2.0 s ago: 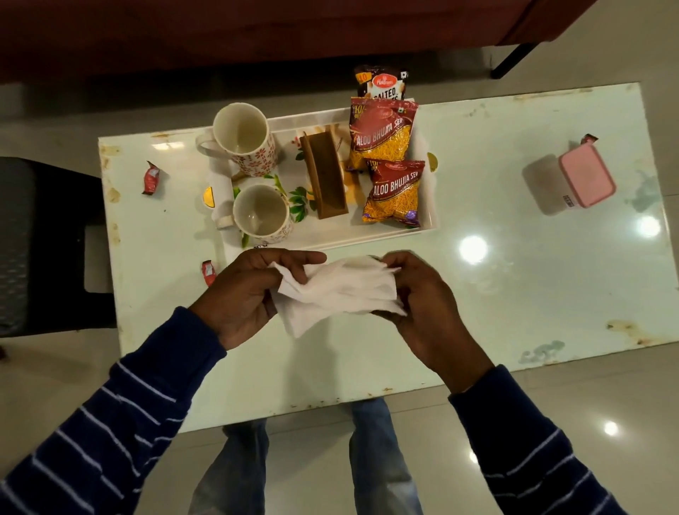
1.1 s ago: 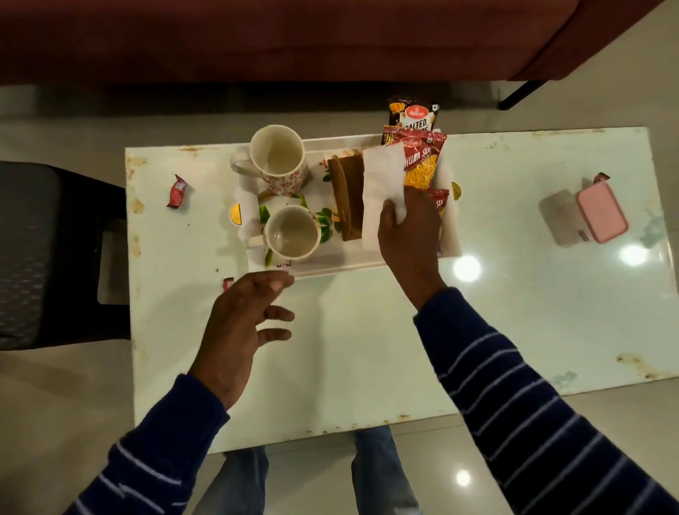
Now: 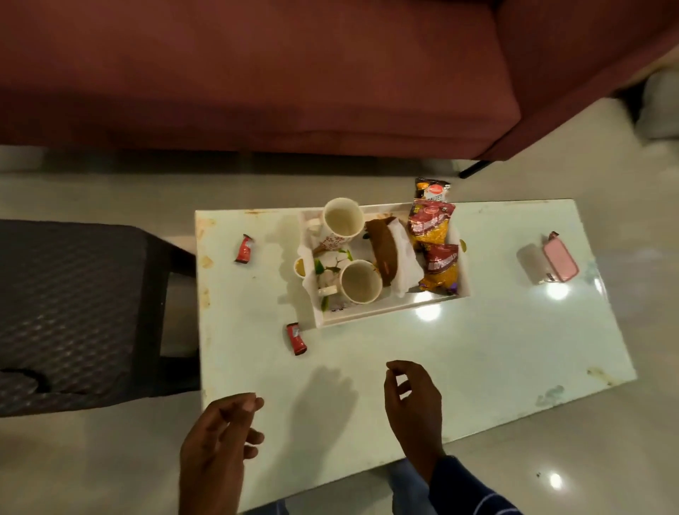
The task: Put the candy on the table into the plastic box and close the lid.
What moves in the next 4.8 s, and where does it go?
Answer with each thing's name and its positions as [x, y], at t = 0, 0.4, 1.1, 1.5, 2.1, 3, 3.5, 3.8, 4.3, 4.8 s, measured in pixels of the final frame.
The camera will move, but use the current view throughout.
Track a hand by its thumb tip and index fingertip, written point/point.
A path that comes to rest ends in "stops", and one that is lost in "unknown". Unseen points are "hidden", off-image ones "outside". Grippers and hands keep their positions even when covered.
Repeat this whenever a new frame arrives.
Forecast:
clear plastic box: [553, 265] [553, 265] [562, 262] [577, 361] [490, 433] [304, 458] [254, 447] [233, 440] [220, 421] [230, 412]
pink box lid: [561, 258] [561, 258] [562, 255] [570, 353] [483, 416] [373, 377] stops
red wrapped candy: [296, 339] [296, 339] [296, 339] [296, 339] [296, 339] [296, 339] [296, 339] [296, 338] [233, 429] [233, 412]
left hand: [247, 404]/[256, 402] [358, 396]/[368, 391] [500, 380]/[511, 373] [560, 425]/[505, 351] [525, 465]/[467, 378] [352, 489]/[263, 427] [284, 465]/[212, 425] [265, 453]/[207, 415] [259, 430]/[195, 396] [262, 423]/[206, 386]
right hand: [389, 375]/[388, 365] [542, 331]/[546, 316] [546, 275]/[562, 260] [557, 375]/[557, 350] [489, 442]/[461, 400] [393, 369]/[388, 364] [285, 362]/[283, 334] [301, 346]/[292, 337] [241, 403]/[238, 390] [233, 280]/[226, 253]

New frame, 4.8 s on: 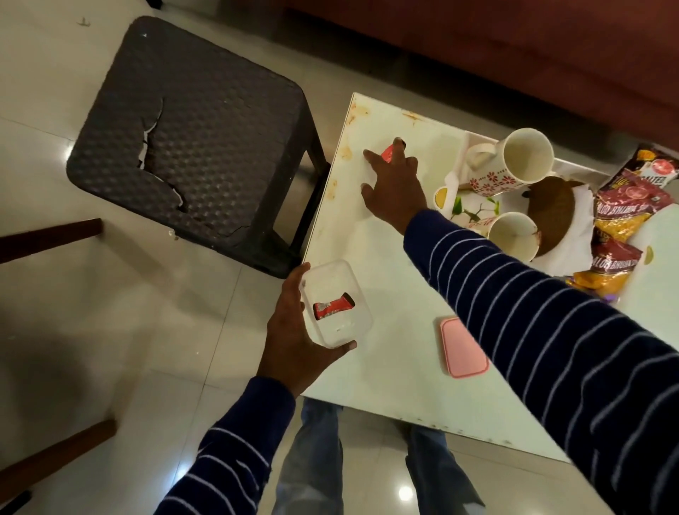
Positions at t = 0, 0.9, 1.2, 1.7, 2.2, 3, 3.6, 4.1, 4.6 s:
clear plastic box: [336, 305] [444, 345] [537, 394] [644, 400] [645, 407] [489, 396] [457, 386] [529, 383] [580, 394]
pink box lid: [464, 347] [464, 347] [464, 347] [464, 347] [464, 347] [464, 347] [551, 366] [575, 386] [616, 387]
red wrapped candy: [333, 307] [464, 347] [570, 400] [678, 407] [677, 416] [521, 396] [476, 382] hidden hidden
red wrapped candy: [392, 152] [403, 342] [491, 382] [581, 385] [573, 389] [444, 385] [416, 368] hidden hidden
red wrapped candy: outside outside outside outside outside [553, 429] [492, 414] hidden hidden
left hand: [362, 331]/[316, 271] [491, 410]/[451, 311] [587, 470]/[571, 359] outside/[678, 372] outside/[674, 376] [555, 455]/[492, 364] [489, 434]/[471, 351] [588, 449]/[562, 354] [661, 462]/[633, 386]
right hand: [367, 182]/[371, 151] [602, 363]/[599, 350] outside outside outside [500, 382]/[517, 352] [545, 371]/[551, 367] [570, 398]/[579, 401] [667, 385]/[629, 347]

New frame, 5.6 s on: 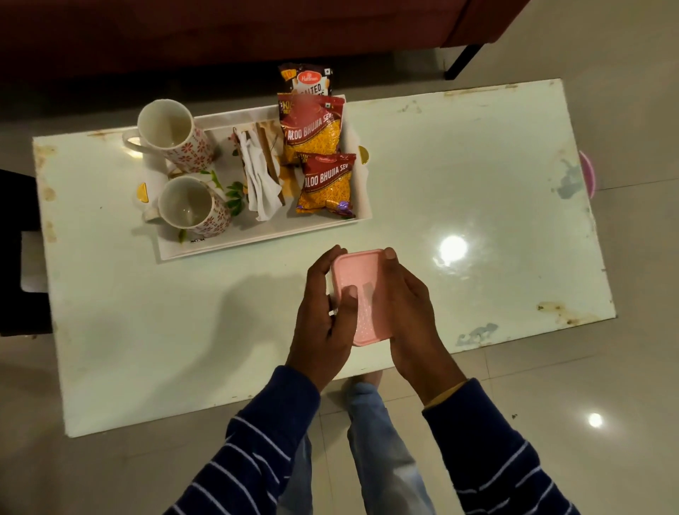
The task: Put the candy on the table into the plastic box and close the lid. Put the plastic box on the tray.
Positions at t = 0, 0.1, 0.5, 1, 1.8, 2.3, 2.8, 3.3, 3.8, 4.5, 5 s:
clear plastic box: [359, 302] [375, 296] [461, 253] [474, 237] [479, 236] [479, 236] [479, 236] [479, 236] [479, 236] [479, 236] [481, 257]
pink box lid: [363, 296] [380, 291] [465, 248] [478, 232] [483, 233] [483, 233] [483, 233] [483, 233] [483, 233] [483, 233] [484, 253]
white serving tray: [255, 178] [255, 178] [255, 178] [255, 178] [257, 176] [320, 226] [343, 245] stops
left hand: [353, 288]/[339, 251] [373, 281]/[353, 246] [436, 279]/[400, 237] [244, 288]/[250, 278] [173, 255]/[181, 239] [238, 298]/[239, 277] [261, 317]/[266, 299] [264, 316]/[268, 297] [264, 317]/[270, 299] [268, 317]/[269, 306] [266, 317]/[269, 306]
right hand: [385, 257]/[369, 269] [405, 262]/[390, 263] [486, 237]/[479, 229] [492, 226]/[507, 213] [375, 202]/[373, 203] [435, 251]/[429, 255] [458, 267]/[451, 265] [460, 269]/[453, 263] [459, 272]/[456, 261] [468, 255]/[494, 232] [469, 269]/[485, 252]

